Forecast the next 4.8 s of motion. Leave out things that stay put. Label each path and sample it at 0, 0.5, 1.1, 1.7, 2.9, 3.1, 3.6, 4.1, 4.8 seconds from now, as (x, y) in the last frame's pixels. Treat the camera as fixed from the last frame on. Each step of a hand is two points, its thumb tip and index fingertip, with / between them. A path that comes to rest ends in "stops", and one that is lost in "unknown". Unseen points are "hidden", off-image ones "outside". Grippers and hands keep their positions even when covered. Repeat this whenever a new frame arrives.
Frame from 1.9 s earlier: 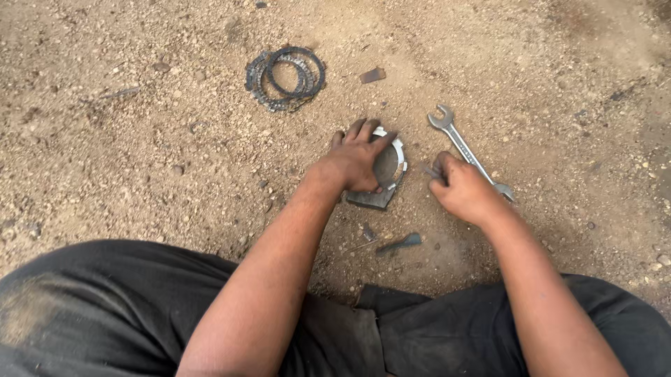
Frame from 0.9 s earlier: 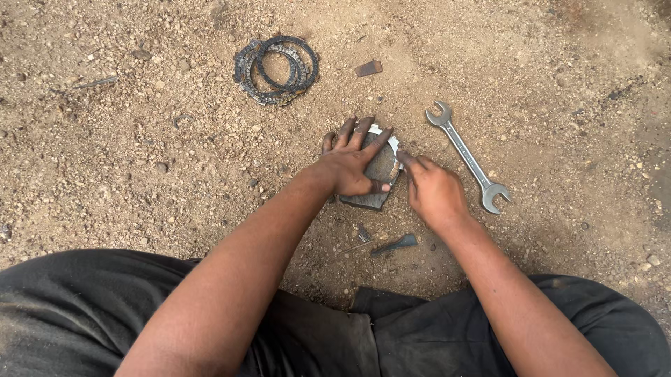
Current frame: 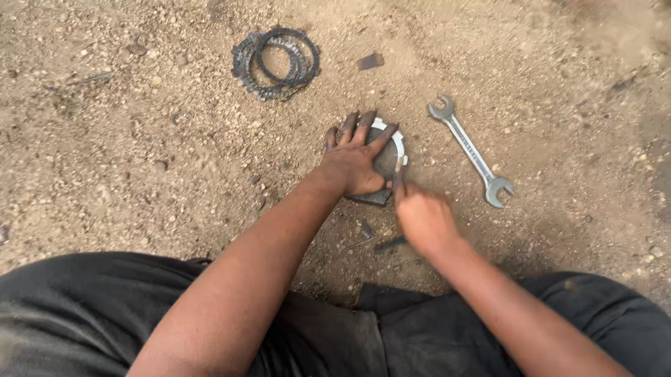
small metal scraper blade: (398, 176) (401, 160) (391, 169) (399, 170) (397, 162) (400, 159) (392, 174) (392, 168) (399, 167)
right hand: (413, 190)/(405, 164) (415, 197)/(406, 168) (409, 193)/(395, 160) (412, 191)/(411, 176) (404, 193)/(404, 177) (415, 188)/(405, 162) (409, 193)/(397, 164) (403, 185)/(394, 157) (398, 172)/(398, 167)

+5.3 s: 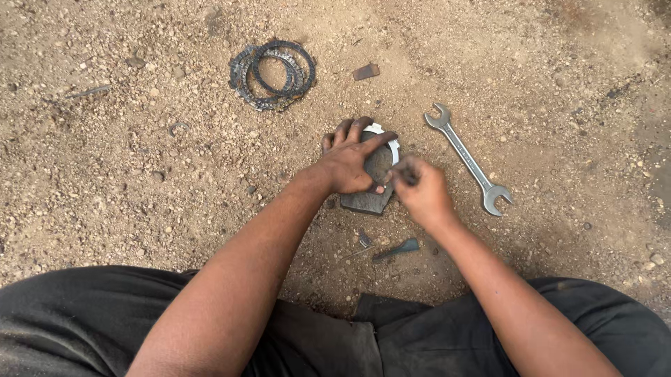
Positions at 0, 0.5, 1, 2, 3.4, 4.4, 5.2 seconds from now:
small metal scraper blade: (397, 173) (404, 170) (400, 178) (393, 187) (407, 172) (409, 177) (398, 184)
right hand: (391, 180)/(391, 181) (397, 173)/(399, 171) (395, 180)/(395, 180) (391, 190)/(391, 185) (397, 182)/(395, 176) (402, 181)/(405, 181) (399, 186)/(396, 182)

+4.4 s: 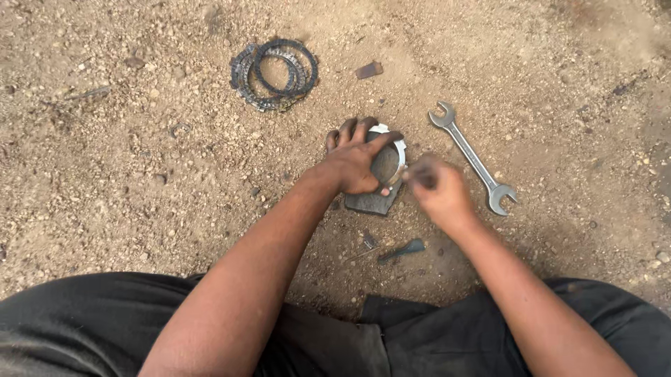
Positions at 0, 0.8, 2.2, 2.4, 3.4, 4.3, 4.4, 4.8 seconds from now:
small metal scraper blade: (414, 175) (403, 182) (401, 177) (413, 167) (409, 166) (402, 182) (414, 168) (406, 175)
right hand: (407, 180)/(410, 179) (404, 184)/(401, 180) (396, 185)/(394, 181) (401, 171)/(402, 168) (401, 175)/(401, 169) (400, 183)/(399, 178) (404, 180)/(402, 176) (399, 178)/(394, 168)

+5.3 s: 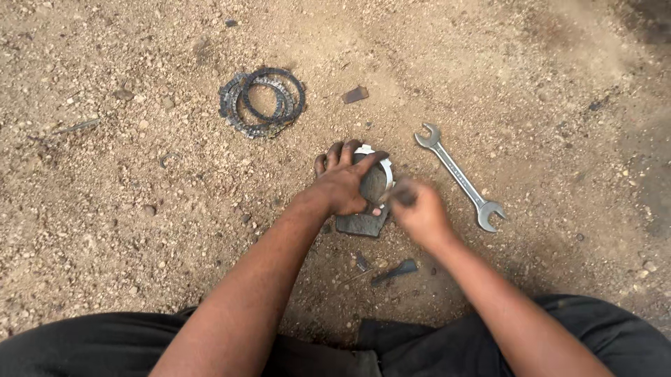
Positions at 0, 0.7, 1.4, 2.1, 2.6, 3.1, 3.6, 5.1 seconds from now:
small metal scraper blade: (395, 195) (394, 198) (405, 189) (406, 191) (407, 188) (398, 196) (404, 193) (394, 202)
right hand: (388, 204)/(386, 201) (393, 202)/(390, 192) (402, 193)/(407, 189) (400, 199)/(402, 192) (400, 202)/(394, 196) (394, 200)/(394, 197) (400, 197)/(400, 188) (391, 206)/(389, 201)

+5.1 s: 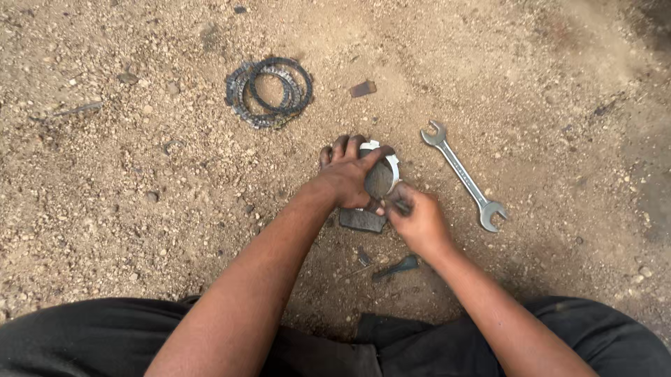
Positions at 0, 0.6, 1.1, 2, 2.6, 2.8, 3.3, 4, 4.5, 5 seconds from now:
silver clutch plate ring: (369, 175) (369, 179) (367, 177) (369, 175) (358, 184) (354, 187) (359, 195) (363, 185) (357, 185) (356, 184)
small metal scraper blade: (395, 203) (405, 193) (405, 193) (397, 202) (459, 155) (461, 159) (459, 155) (434, 164) (397, 185) (393, 183)
left hand: (380, 220)/(393, 150) (380, 222)/(394, 155) (381, 222)/(393, 154) (383, 218)/(394, 150) (372, 184)/(394, 154) (371, 201)/(390, 177) (344, 191)/(374, 140) (346, 176)/(379, 121) (373, 218)/(375, 148) (372, 217)/(376, 149)
right hand: (392, 207)/(390, 203) (398, 203)/(402, 192) (395, 209)/(394, 202) (398, 206)/(396, 199) (448, 147)/(455, 153) (451, 149)/(457, 156) (449, 150)/(451, 152) (424, 158)/(426, 155) (397, 192)/(396, 177) (405, 202)/(393, 184)

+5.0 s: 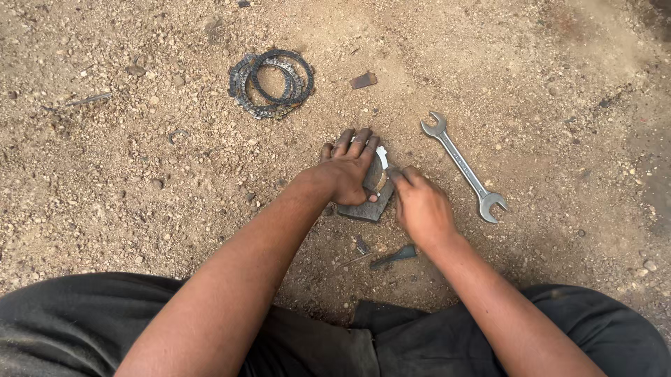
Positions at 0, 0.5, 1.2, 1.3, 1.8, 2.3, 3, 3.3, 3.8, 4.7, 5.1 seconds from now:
small metal scraper blade: (393, 171) (391, 181) (388, 183) (391, 174) (391, 175) (380, 187) (389, 181) (385, 184) (388, 177) stops
right hand: (405, 190)/(394, 171) (403, 206)/(386, 178) (407, 200)/(387, 185) (404, 191)/(388, 176) (404, 193)/(385, 176) (402, 207)/(383, 190) (404, 200)/(382, 179) (401, 209)/(385, 183) (403, 201)/(387, 179) (404, 203)/(389, 178) (403, 198)/(391, 182)

